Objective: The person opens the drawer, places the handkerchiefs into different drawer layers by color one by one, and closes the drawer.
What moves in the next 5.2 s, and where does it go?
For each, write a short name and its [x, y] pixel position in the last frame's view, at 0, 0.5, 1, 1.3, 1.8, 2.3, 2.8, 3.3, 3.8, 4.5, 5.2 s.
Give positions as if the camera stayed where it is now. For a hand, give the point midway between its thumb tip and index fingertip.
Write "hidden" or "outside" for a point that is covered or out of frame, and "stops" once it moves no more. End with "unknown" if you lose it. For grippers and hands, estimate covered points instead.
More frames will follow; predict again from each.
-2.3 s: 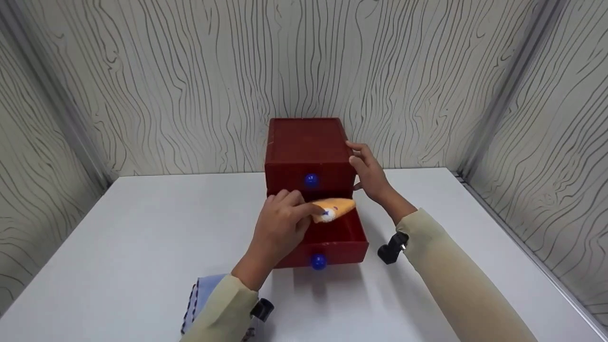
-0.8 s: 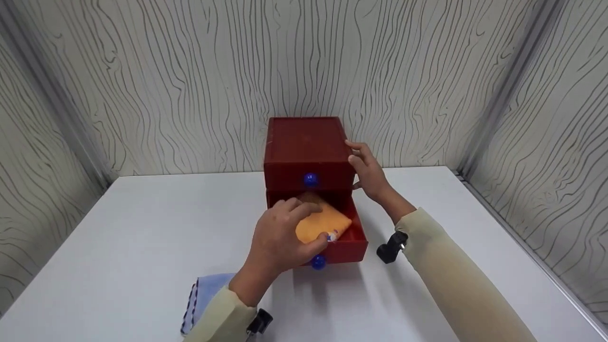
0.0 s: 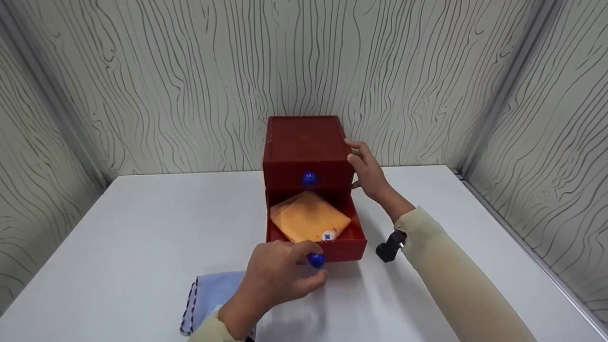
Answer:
red drawer with blue knob: [316, 248] [317, 247] [315, 247] [313, 244] [311, 233] [311, 225] [310, 214] [309, 207] [309, 201] stops
left hand: [330, 272] [331, 273] [328, 270] [325, 263] [322, 251] [320, 243] [320, 229] [319, 221] [318, 215] [319, 213] [314, 232]

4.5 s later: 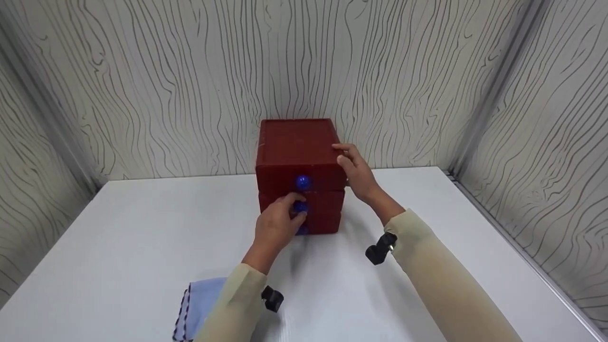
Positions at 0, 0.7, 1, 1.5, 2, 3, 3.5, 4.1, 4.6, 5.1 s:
red drawer with blue knob: [308, 225] [308, 225] [304, 225] [305, 224] [304, 227] [304, 245] [305, 250] [308, 263] stops
left hand: [313, 216] [308, 235] [314, 237] [314, 237] [314, 243] [315, 262] [316, 268] [321, 285] [312, 297] [276, 312]

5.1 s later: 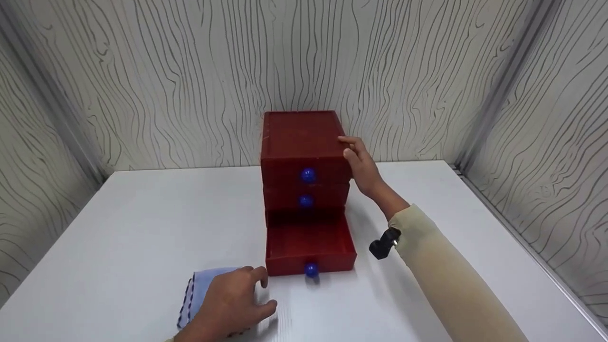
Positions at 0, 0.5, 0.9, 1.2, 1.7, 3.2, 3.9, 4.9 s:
light blue handkerchief: [202, 288] [202, 288] [222, 278] [223, 279] [246, 255] [315, 211] [317, 225] [316, 234]
left hand: [278, 303] [267, 318] [260, 320] [255, 315] [243, 272] [309, 220] [312, 235] [314, 242]

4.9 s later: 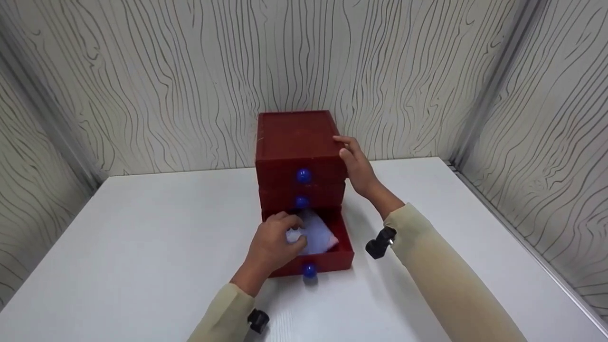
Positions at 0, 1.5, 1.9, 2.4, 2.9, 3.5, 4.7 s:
light blue handkerchief: [313, 234] [304, 225] [304, 225] [304, 225] [304, 225] hidden hidden
red drawer with blue knob: [310, 261] [310, 259] [309, 253] [310, 248] [307, 238] [304, 223] [304, 218]
left hand: [312, 242] [323, 278] [321, 271] [321, 264] [318, 253] [315, 237] [315, 232]

